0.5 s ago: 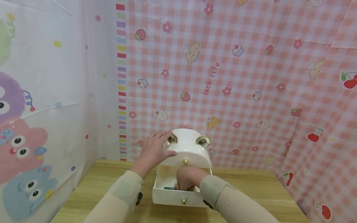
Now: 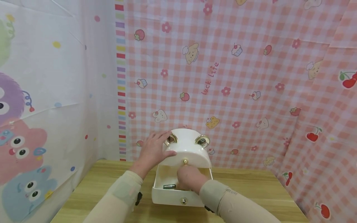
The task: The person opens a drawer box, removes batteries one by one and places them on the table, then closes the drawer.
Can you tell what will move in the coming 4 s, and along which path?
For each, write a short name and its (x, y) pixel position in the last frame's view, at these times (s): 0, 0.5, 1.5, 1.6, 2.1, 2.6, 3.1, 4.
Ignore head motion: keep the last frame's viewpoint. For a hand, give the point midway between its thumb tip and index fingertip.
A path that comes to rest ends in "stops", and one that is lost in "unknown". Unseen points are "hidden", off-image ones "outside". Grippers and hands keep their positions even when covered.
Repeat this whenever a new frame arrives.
green and gold battery: hidden hidden (184, 181) (185, 181) (187, 182) hidden hidden (214, 170)
right hand: (179, 183) (185, 182) (185, 183) (186, 183) (186, 185) (187, 183) (192, 176) (209, 166)

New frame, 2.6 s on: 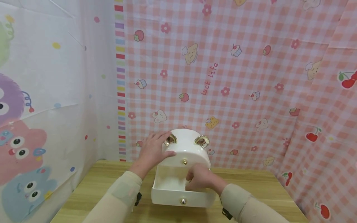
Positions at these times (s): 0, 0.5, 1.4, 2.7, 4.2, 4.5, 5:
green and gold battery: hidden hidden (214, 170) (229, 183) (228, 198) stops
right hand: (187, 183) (192, 176) (209, 167) (224, 180) (225, 192) stops

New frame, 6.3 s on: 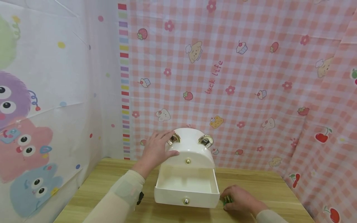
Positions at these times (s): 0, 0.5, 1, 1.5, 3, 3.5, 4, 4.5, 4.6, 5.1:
right hand: (219, 200) (221, 198) (223, 199) (222, 199) (225, 195) (220, 199) (219, 201) stops

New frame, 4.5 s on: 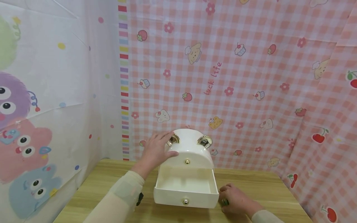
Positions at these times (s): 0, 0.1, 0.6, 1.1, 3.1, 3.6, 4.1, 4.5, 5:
right hand: (218, 202) (218, 202) (218, 203) (217, 187) unknown

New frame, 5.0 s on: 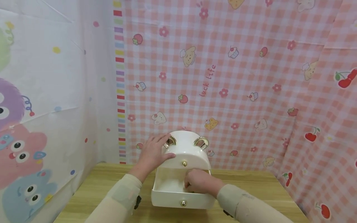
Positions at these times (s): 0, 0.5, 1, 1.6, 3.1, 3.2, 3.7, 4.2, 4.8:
black battery: hidden (193, 186) (192, 185) (193, 181) (229, 179) (230, 180) (234, 186) (234, 193) (234, 198)
right hand: (187, 186) (193, 187) (188, 188) (190, 182) (222, 175) (223, 177) (227, 183) (228, 189) (230, 193)

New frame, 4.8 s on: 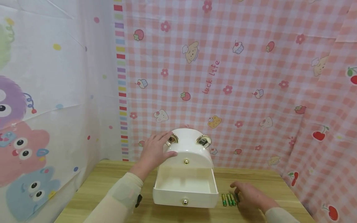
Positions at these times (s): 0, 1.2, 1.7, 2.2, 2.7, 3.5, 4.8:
right hand: (233, 192) (230, 193) (231, 194) (227, 191) (214, 210) (192, 202) (183, 192)

